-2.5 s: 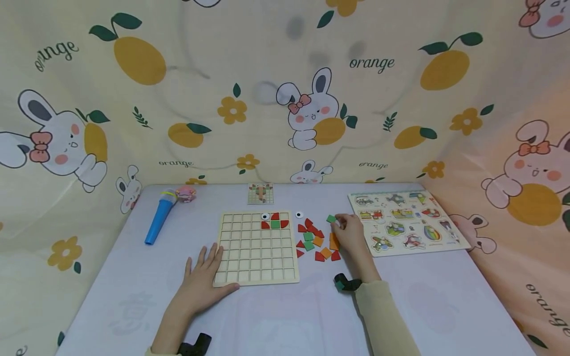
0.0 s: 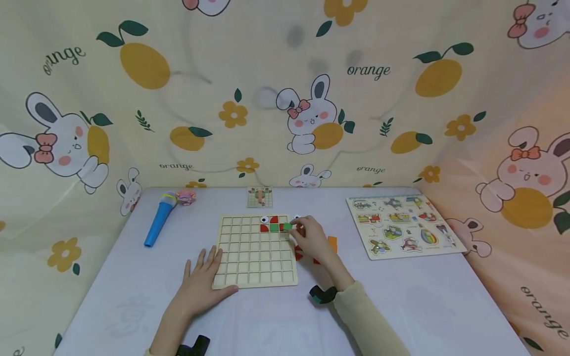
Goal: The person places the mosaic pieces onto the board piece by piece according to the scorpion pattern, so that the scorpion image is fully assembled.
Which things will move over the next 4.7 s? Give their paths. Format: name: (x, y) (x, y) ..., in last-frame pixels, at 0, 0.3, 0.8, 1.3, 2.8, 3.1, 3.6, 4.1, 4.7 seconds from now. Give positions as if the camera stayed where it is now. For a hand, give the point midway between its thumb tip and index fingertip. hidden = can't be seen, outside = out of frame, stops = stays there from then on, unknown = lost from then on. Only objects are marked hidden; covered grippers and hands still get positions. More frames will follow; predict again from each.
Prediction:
green square tile: (288, 226) (270, 229) (266, 235) stops
right hand: (296, 227) (277, 230) (273, 235) (273, 235) (271, 234) (281, 228) (322, 220) (326, 228) (323, 235)

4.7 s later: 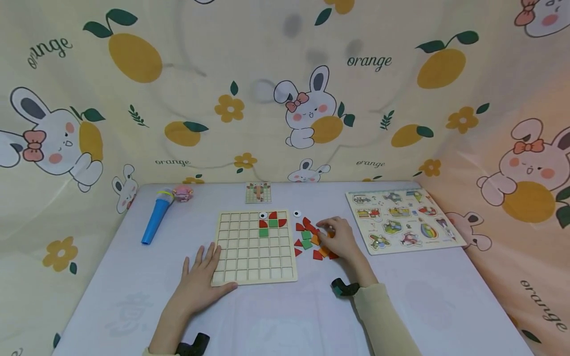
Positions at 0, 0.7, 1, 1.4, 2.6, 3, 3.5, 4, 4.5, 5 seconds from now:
red quarter-circle tile: (317, 232) (317, 232) (317, 232) (318, 233) (293, 232) (271, 239) (265, 243) stops
right hand: (322, 230) (324, 231) (323, 231) (322, 231) (301, 233) (280, 240) (273, 241) stops

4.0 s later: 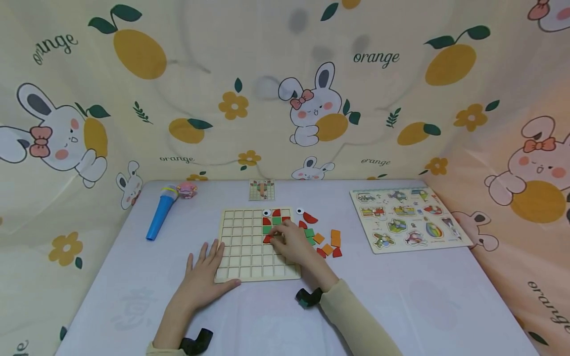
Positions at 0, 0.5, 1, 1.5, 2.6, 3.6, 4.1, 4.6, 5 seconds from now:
right hand: (274, 238) (274, 237) (273, 237) (275, 235) (276, 229) (295, 212) (326, 207) (338, 217) (344, 227)

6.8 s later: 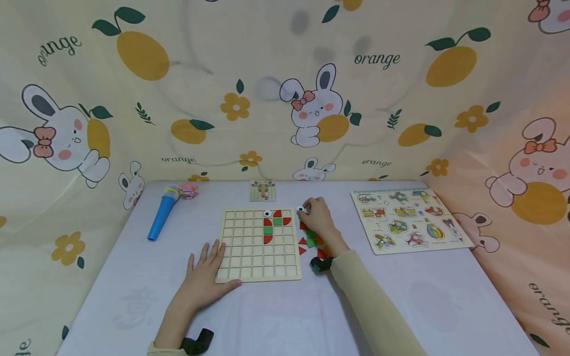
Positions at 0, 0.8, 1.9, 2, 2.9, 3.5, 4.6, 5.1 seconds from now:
white eye tile: (300, 210) (281, 205) (248, 214) stops
right hand: (307, 210) (285, 206) (252, 215) (252, 215) (273, 206) (321, 216) (322, 219) (320, 221)

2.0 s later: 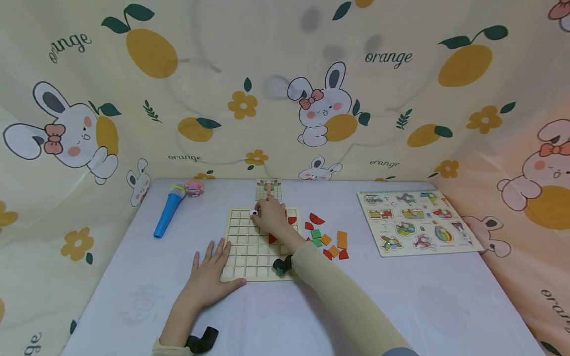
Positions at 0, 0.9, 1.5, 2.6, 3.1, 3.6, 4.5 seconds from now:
red quarter-circle tile: (320, 221) (320, 221) (320, 221) (321, 220) (320, 221) (317, 222) (308, 216)
right hand: (258, 214) (279, 206) (327, 216) (327, 220) (326, 222) (324, 221) (314, 216)

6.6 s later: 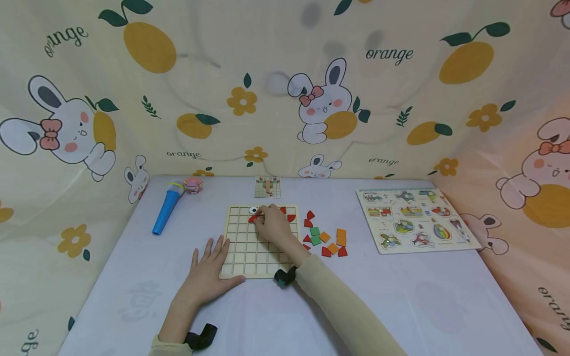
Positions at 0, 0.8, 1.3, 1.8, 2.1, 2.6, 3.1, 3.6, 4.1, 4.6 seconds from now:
right hand: (261, 217) (272, 213) (319, 216) (342, 223) (345, 227) (325, 218) (317, 212) stops

